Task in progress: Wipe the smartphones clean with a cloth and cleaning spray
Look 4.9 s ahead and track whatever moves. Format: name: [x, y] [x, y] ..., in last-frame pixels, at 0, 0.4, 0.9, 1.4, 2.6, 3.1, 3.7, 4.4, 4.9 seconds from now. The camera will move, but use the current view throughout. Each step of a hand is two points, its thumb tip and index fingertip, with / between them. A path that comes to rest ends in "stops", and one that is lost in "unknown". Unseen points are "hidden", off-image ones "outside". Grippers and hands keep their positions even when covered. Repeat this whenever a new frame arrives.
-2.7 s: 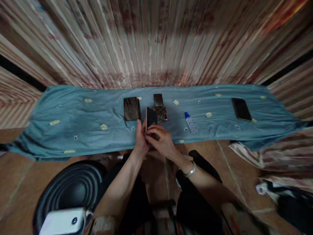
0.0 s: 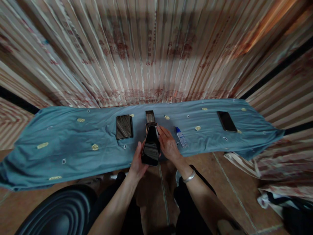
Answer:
lavender smartphone: [151, 146] [149, 144] [143, 140] [137, 138] [140, 138] [146, 137] [150, 151] [151, 149] [151, 147]
small grey cleaning cloth: [157, 130] [157, 131] [150, 138] [144, 147] [135, 154] [140, 145] [152, 131] [157, 131] [162, 132]
left hand: [142, 141]/[150, 137] [138, 139]/[147, 135] [131, 138]/[141, 134] [124, 137]/[135, 134] [125, 139]/[138, 134] [135, 139]/[145, 138] [146, 142]/[154, 137] [145, 142]/[155, 139] [142, 140]/[153, 139]
right hand: [161, 136]/[156, 126] [160, 138]/[155, 127] [155, 146]/[148, 136] [150, 156]/[142, 146] [144, 166]/[133, 156] [148, 154]/[138, 144] [156, 141]/[150, 130] [159, 137]/[156, 126] [161, 132]/[159, 129]

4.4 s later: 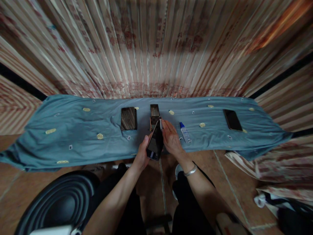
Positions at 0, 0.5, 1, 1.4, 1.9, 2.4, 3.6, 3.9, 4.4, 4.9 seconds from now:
lavender smartphone: [155, 141] [155, 138] [154, 136] [149, 132] [145, 132] [142, 132] [156, 139] [155, 146] [155, 141] [155, 142]
small grey cleaning cloth: [161, 124] [166, 126] [163, 133] [158, 139] [155, 149] hidden [150, 138] [159, 128] [165, 128] [160, 126]
left hand: [149, 133]/[159, 132] [146, 131]/[157, 131] [146, 130]/[156, 129] [140, 128]/[150, 126] [134, 126]/[143, 125] [128, 127]/[141, 124] [142, 131]/[157, 132] [147, 133]/[161, 134] [142, 132]/[156, 133] [143, 132]/[157, 131]
right hand: [163, 130]/[160, 119] [165, 125]/[163, 123] [162, 129]/[162, 132] [156, 134]/[155, 137] [151, 141]/[151, 146] unknown

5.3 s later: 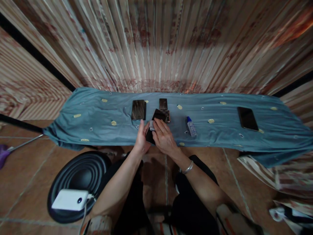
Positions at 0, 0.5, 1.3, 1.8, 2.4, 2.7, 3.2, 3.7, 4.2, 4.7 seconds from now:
lavender smartphone: [155, 125] [148, 123] [151, 126] [157, 127] [160, 123] [167, 130] [175, 138] [170, 137] [166, 139] [168, 139]
small grey cleaning cloth: [152, 125] [140, 137] [163, 138] [168, 139] [169, 135] [176, 132] [181, 121] [174, 122] [168, 121] [171, 124]
left hand: [143, 118]/[155, 121] [132, 121]/[145, 119] [140, 120]/[148, 121] [152, 125]/[151, 119] [167, 139]/[157, 122] [174, 146]/[166, 126] [181, 144]/[175, 134] [167, 131]/[175, 136] [163, 130]/[173, 135] [163, 131]/[174, 139]
right hand: [153, 132]/[151, 122] [143, 144]/[137, 137] [160, 130]/[160, 131] [164, 131]/[162, 131] [166, 132]/[164, 129] [173, 127]/[171, 123] [180, 121]/[177, 117] [175, 126]/[171, 118] [171, 130]/[164, 122] [174, 128]/[168, 117]

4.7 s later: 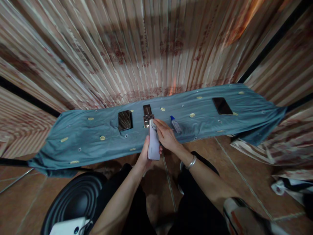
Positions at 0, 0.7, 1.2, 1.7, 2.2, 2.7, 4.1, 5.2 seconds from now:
lavender smartphone: [154, 140] [149, 138] [148, 137] [147, 138] [146, 138] [142, 137] [136, 138] [149, 141]
small grey cleaning cloth: [155, 127] [153, 126] [150, 129] [150, 130] [149, 132] [149, 137] [135, 149] [146, 136]
left hand: [148, 134]/[160, 140] [140, 133]/[155, 134] [140, 134]/[151, 130] [139, 133]/[149, 129] [140, 132]/[148, 128] [137, 133]/[145, 128] [127, 134]/[141, 130] [144, 137]/[150, 130]
right hand: [158, 129]/[151, 121] [156, 130]/[151, 122] [154, 132]/[148, 127] [153, 131]/[148, 127] [151, 133]/[146, 129] [150, 135]/[144, 134] [141, 153]/[132, 150] [150, 139]/[143, 133]

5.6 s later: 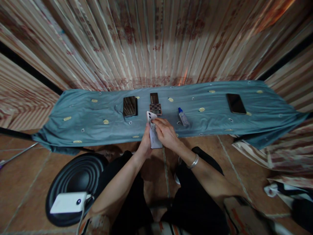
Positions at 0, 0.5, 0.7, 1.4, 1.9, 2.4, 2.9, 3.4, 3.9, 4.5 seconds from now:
lavender smartphone: [154, 131] [154, 131] [155, 132] [160, 137] [160, 133] [155, 129] stops
small grey cleaning cloth: [153, 125] [153, 120] [155, 120] [155, 118] [160, 117] [157, 115] [154, 113] [155, 113] [156, 114] [158, 113]
left hand: [148, 125]/[156, 120] [148, 124]/[155, 119] [150, 126]/[156, 120] [157, 127]/[164, 126] [156, 126]/[163, 126] [149, 122]/[156, 119] [148, 120]/[155, 116] [149, 120]/[155, 116] [148, 119]/[155, 117] [150, 119]/[157, 118]
right hand: [157, 127]/[149, 122] [157, 126]/[151, 119] [159, 124]/[152, 117] [161, 119]/[153, 113] [164, 120]/[158, 112] [160, 119]/[155, 109] [157, 119]/[152, 108] [158, 121]/[153, 109] [158, 121]/[154, 110] [160, 121]/[155, 109]

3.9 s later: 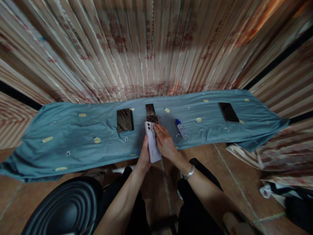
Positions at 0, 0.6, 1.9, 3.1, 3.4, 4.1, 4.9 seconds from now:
small grey cleaning cloth: [155, 129] [156, 127] [158, 130] [150, 133] [152, 132] [155, 135] [152, 136]
right hand: [158, 136]/[152, 125] [159, 136]/[154, 124] [161, 136]/[155, 125] [156, 142]/[147, 132] [157, 141]/[149, 131] [158, 141]/[152, 130] [156, 143]/[148, 133]

